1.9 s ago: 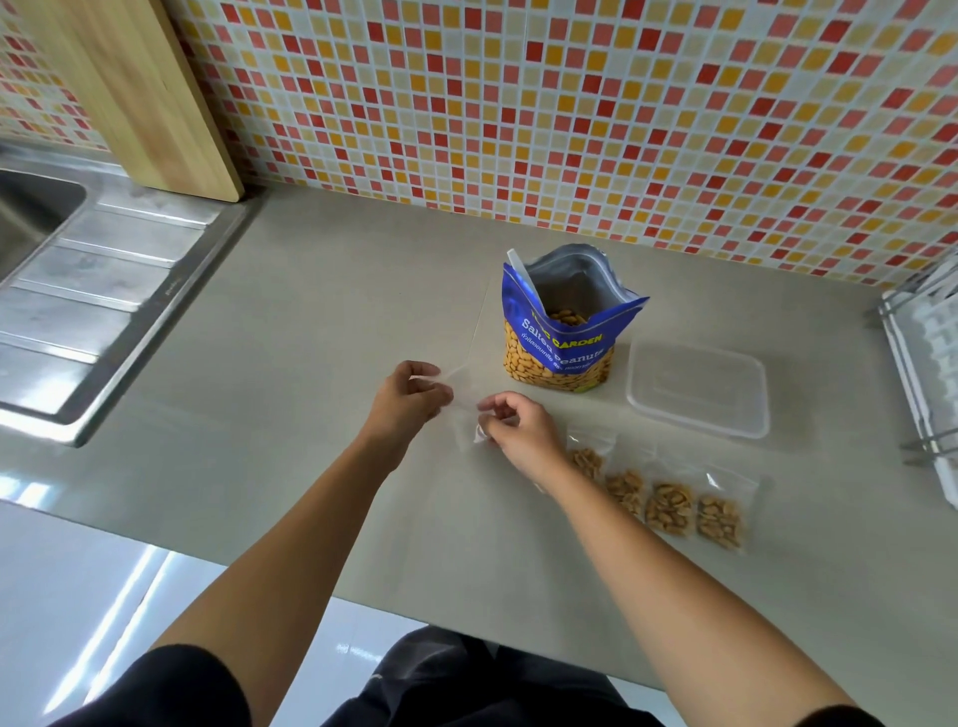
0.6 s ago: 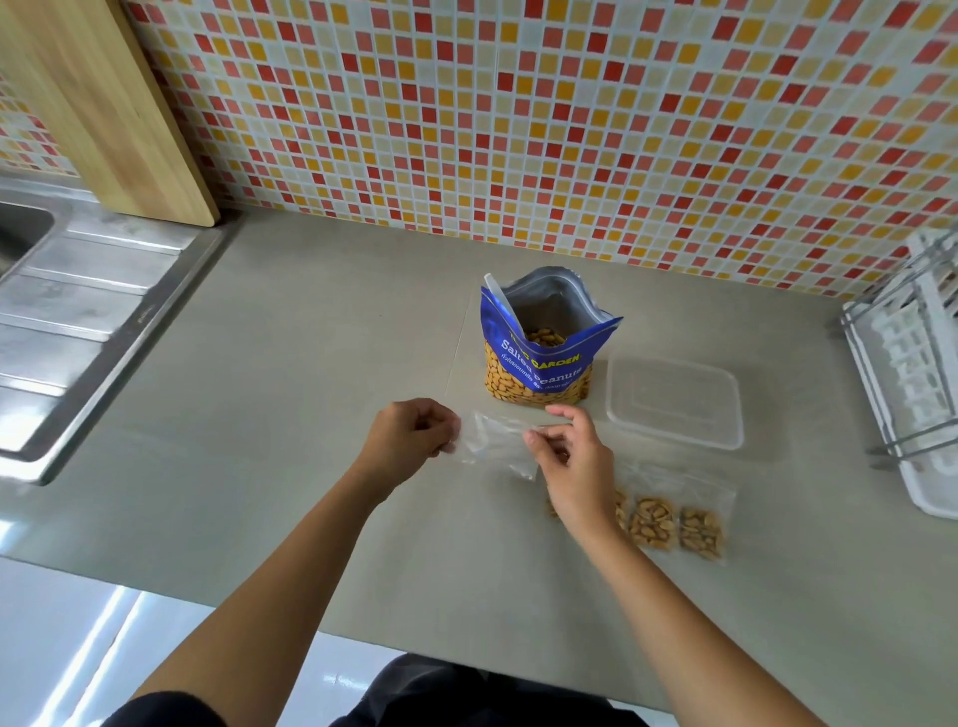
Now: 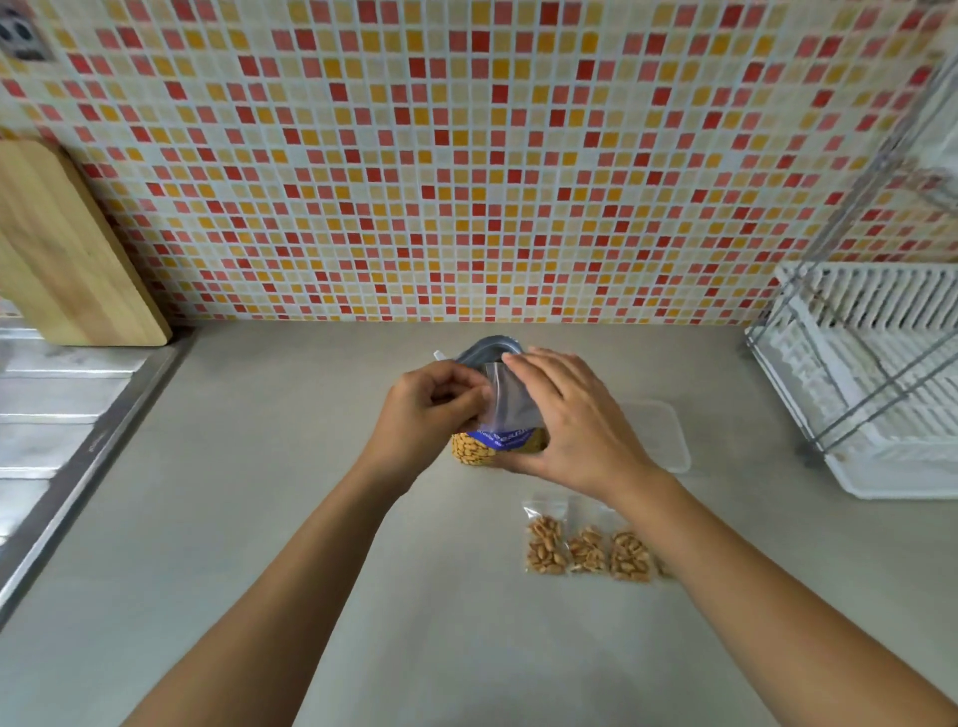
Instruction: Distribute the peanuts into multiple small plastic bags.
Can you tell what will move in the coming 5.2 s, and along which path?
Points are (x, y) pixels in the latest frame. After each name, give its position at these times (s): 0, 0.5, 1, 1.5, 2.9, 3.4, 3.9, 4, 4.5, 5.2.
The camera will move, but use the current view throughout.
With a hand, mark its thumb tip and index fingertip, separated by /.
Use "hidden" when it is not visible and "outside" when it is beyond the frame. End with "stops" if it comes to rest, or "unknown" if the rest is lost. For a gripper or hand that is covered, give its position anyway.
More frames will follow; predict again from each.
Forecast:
white plastic spoon: (440, 357) (440, 357) (455, 372) (473, 371) (465, 355) (449, 310) (486, 259) (467, 245) (490, 365) (491, 367)
small clear zip bag: (510, 399) (514, 399) (543, 381) (548, 379) (563, 375) (536, 365) (526, 352) (536, 357) (556, 369) (556, 374)
left hand: (485, 390)/(490, 392) (481, 384)/(490, 387) (456, 352)/(440, 349) (466, 331)/(464, 336) (413, 327)/(420, 336) (398, 279)/(405, 283) (469, 192)/(470, 210) (436, 186)/(444, 200) (486, 343)/(484, 351) (477, 349)/(483, 358)
right hand: (485, 457)/(511, 352) (482, 417)/(503, 369) (507, 401)/(526, 353) (520, 392)/(534, 361) (532, 387)/(554, 344) (502, 375)/(529, 335) (496, 355)/(519, 332) (507, 354)/(532, 328) (527, 376)/(544, 350) (527, 382)/(544, 352)

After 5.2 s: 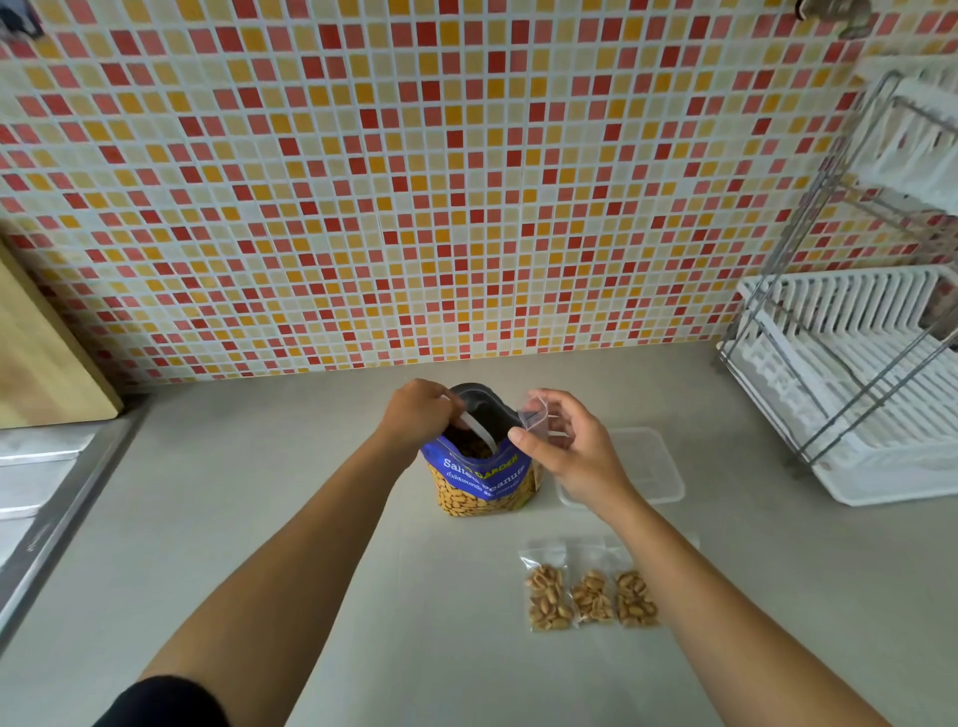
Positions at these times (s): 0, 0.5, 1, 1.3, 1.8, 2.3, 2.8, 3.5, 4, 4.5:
white plastic spoon: (473, 424) (471, 413) (445, 410) (416, 390) (436, 371) (422, 321) (457, 447) stops
small clear zip bag: (540, 421) (548, 421) (551, 419) (523, 422) (501, 411) (506, 412) (546, 414) (505, 464) (505, 582) (502, 593)
left hand: (455, 400)/(462, 407) (435, 387)/(443, 391) (402, 382)/(410, 388) (375, 357)/(380, 362) (402, 329)/(407, 335) (383, 265)/(392, 275) (458, 404)/(439, 375) (498, 483)/(507, 491) (496, 593)/(483, 586) (411, 440)/(408, 441)
right hand: (512, 434)/(525, 398) (517, 433)/(531, 397) (517, 431)/(540, 385) (491, 435)/(519, 384) (466, 426)/(490, 386) (477, 417)/(505, 383) (519, 389)/(557, 391) (518, 429)/(518, 425) (512, 538)/(516, 538) (556, 442)/(556, 435)

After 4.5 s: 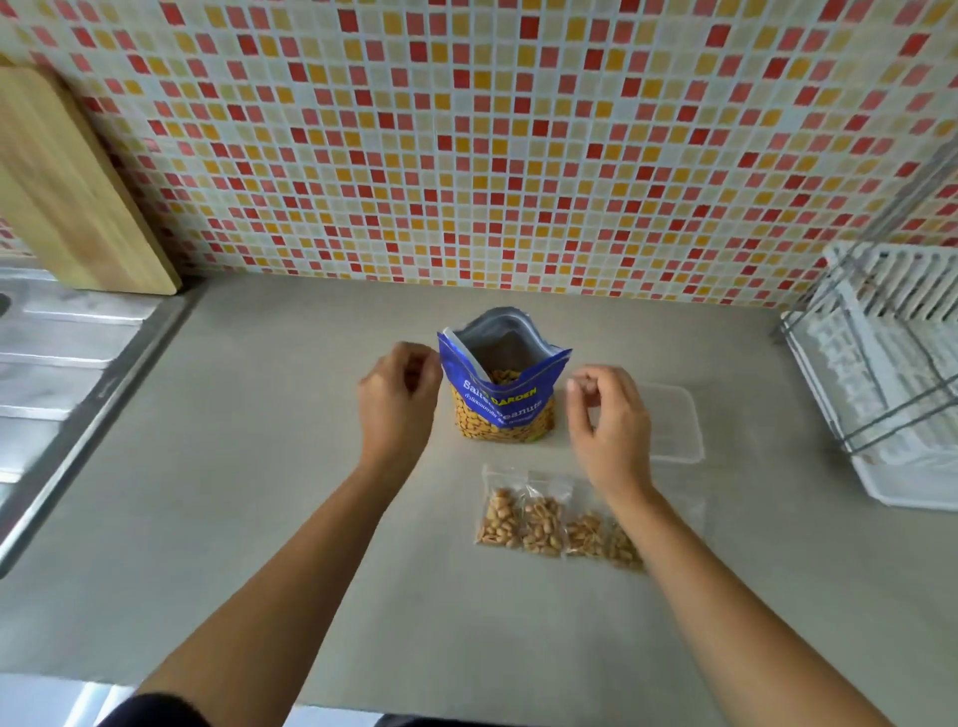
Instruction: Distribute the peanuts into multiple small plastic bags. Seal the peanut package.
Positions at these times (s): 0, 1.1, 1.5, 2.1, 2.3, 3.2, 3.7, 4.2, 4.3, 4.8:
blue salted peanut pouch: (503, 385) (503, 385) (503, 385) (503, 385) (481, 388) (470, 378) (482, 381) stops
white plastic spoon: (465, 354) (380, 386) (386, 403) stops
left hand: (432, 348)/(429, 349) (373, 431)/(382, 435) (383, 435)/(383, 444) (385, 431)/(378, 431) (429, 373)/(423, 342) (455, 335)/(466, 307) (533, 339)/(530, 334) (529, 329)/(526, 323) (515, 326)/(510, 320) (464, 316)/(461, 311)
right hand: (577, 376)/(579, 369) (566, 349)/(557, 341) (565, 352)/(554, 340) (568, 349)/(557, 339) (568, 350)/(557, 339) (550, 344)/(551, 342) (554, 348)/(552, 344) (554, 347)/(555, 348) stops

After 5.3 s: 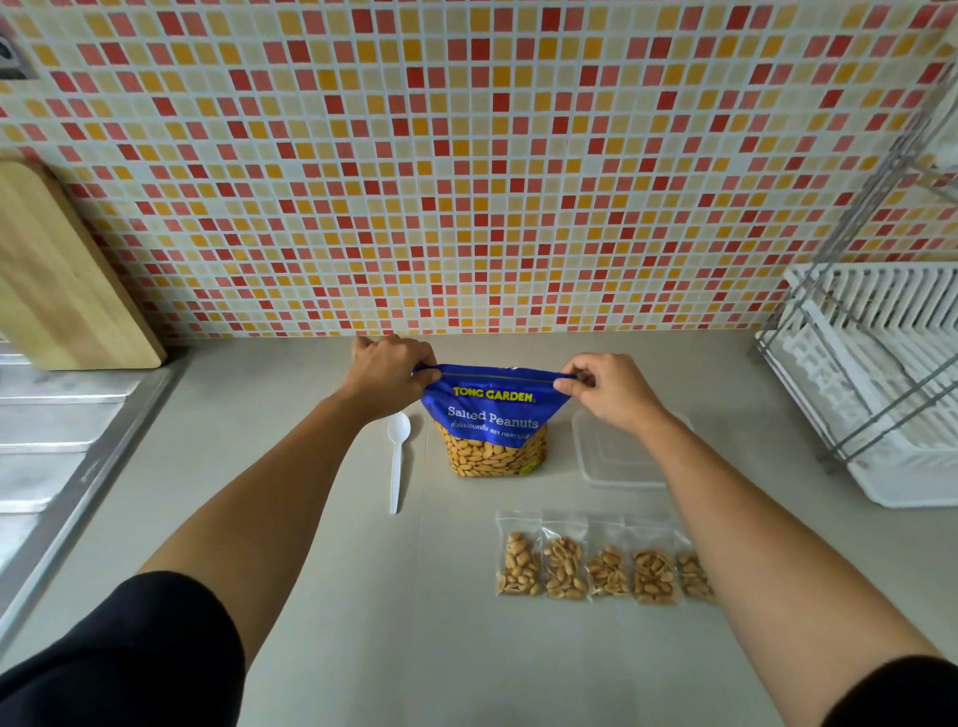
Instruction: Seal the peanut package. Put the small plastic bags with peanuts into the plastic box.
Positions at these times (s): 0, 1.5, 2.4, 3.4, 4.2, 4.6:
blue salted peanut pouch: (495, 420) (488, 311) (486, 321) stops
small clear zip bag: (519, 558) (519, 558) (512, 533) (500, 494) (439, 554) (441, 567)
left hand: (436, 362)/(430, 362) (448, 313)/(424, 298) (493, 501)/(491, 504) (478, 459)/(478, 463) (433, 552)/(423, 547) (450, 511)/(429, 501)
right hand: (557, 383)/(561, 383) (539, 308)/(555, 292) (520, 493)/(526, 492) (523, 453)/(517, 457) (456, 506)/(462, 516) (496, 499)/(497, 489)

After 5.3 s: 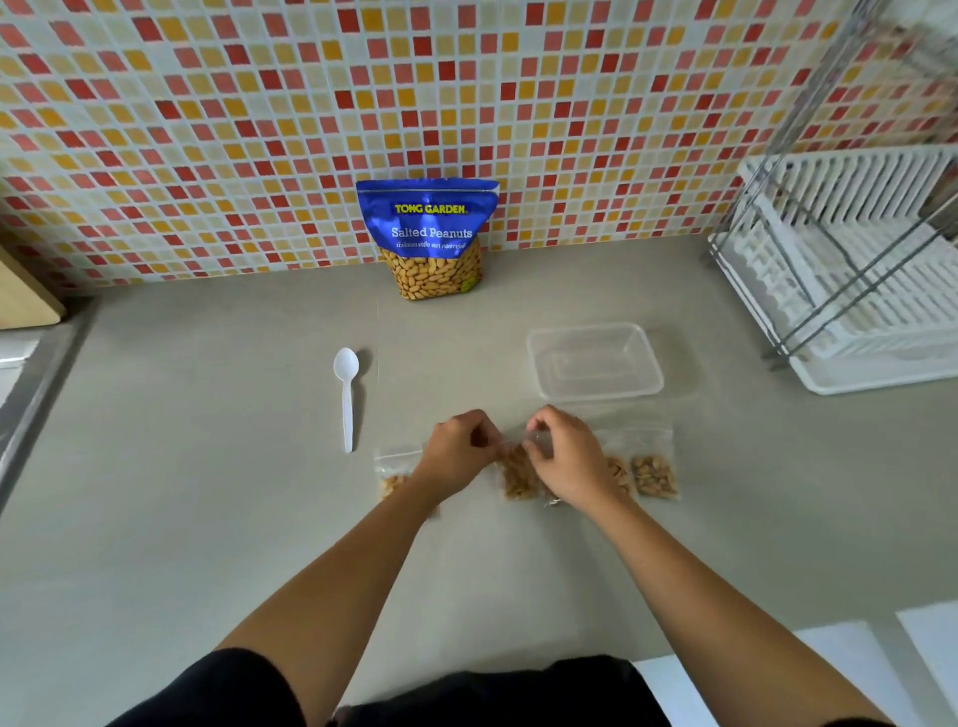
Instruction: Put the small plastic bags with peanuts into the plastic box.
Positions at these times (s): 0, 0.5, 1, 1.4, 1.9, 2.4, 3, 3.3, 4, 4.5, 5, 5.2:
small clear zip bag: (518, 469) (472, 437) (476, 432) (470, 431) (458, 447) (449, 478) stops
small clear zip bag: (566, 471) (566, 471) (566, 471) (566, 471) (566, 471) (566, 471) (557, 480) (543, 451) (474, 345) (477, 345) (486, 416) (489, 460)
left hand: (502, 443)/(492, 442) (467, 415)/(469, 415) (455, 386)/(455, 388) (433, 383)/(433, 384) (446, 436)/(440, 421) (433, 446)/(424, 434) (538, 444)/(529, 430) (531, 437)/(530, 442) (462, 296)/(462, 294) (440, 309)/(440, 313) (472, 430)/(457, 400) (474, 467)/(456, 439)
right hand: (527, 438)/(530, 428) (474, 414)/(474, 413) (481, 402)/(480, 407) (474, 395)/(474, 400) (475, 400)/(475, 410) (507, 431)/(496, 419) (578, 441)/(572, 433) (555, 421)/(557, 415) (481, 293)/(475, 294) (492, 289)/(488, 296) (508, 372)/(502, 381) (506, 412)/(507, 421)

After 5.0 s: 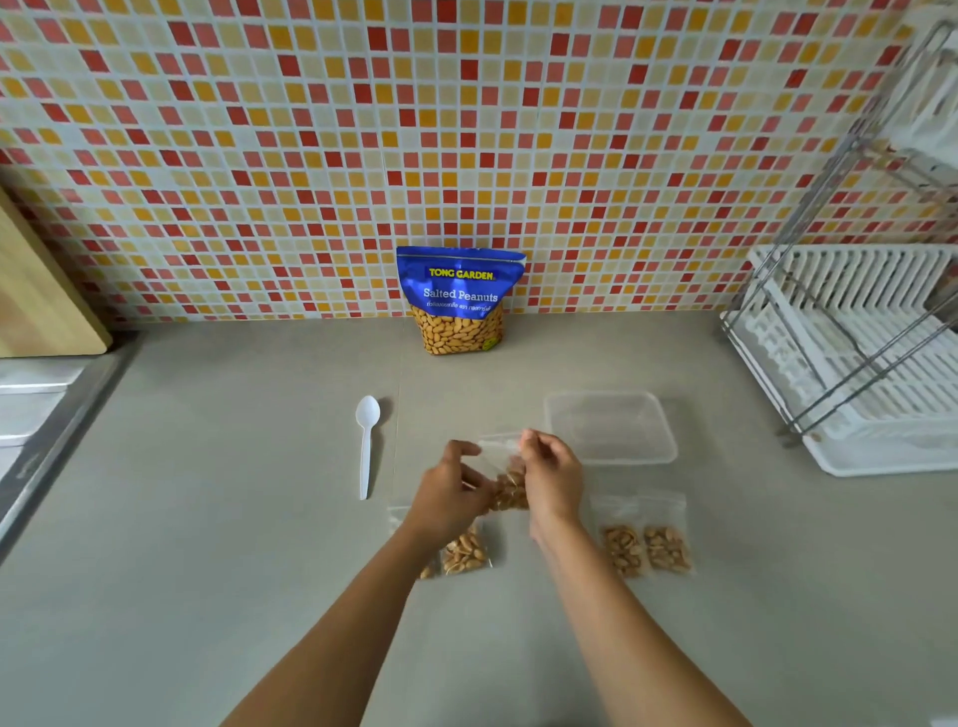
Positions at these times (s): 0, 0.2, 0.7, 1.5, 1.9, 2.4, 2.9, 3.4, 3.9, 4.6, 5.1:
small clear zip bag: (507, 478) (507, 522) (514, 526) stops
small clear zip bag: (621, 541) (621, 541) (623, 538) (608, 501) (525, 452) (496, 431) (497, 432) (537, 507) (543, 523) (549, 542) (549, 542)
small clear zip bag: (668, 540) (668, 540) (668, 540) (668, 540) (668, 540) (668, 540) (668, 540) (668, 540) (654, 546) (628, 522) (539, 472)
left hand: (490, 490)/(477, 459) (488, 529)/(472, 498) (566, 511)/(564, 491) (583, 476)/(583, 479) (508, 407)/(510, 401) (488, 379)/(488, 380) (464, 383)/(462, 385) (516, 521)/(512, 511) (590, 508)/(580, 502) (614, 484)/(622, 478) (538, 430)/(541, 430)
right hand: (528, 435)/(521, 443) (523, 474)/(523, 483) (632, 505)/(628, 487) (602, 471)/(606, 466) (531, 402)/(526, 412) (518, 379)/(510, 384) (523, 378)/(518, 387) (559, 482)/(552, 483) (668, 502)/(687, 495) (641, 485)/(644, 481) (554, 430)/(551, 434)

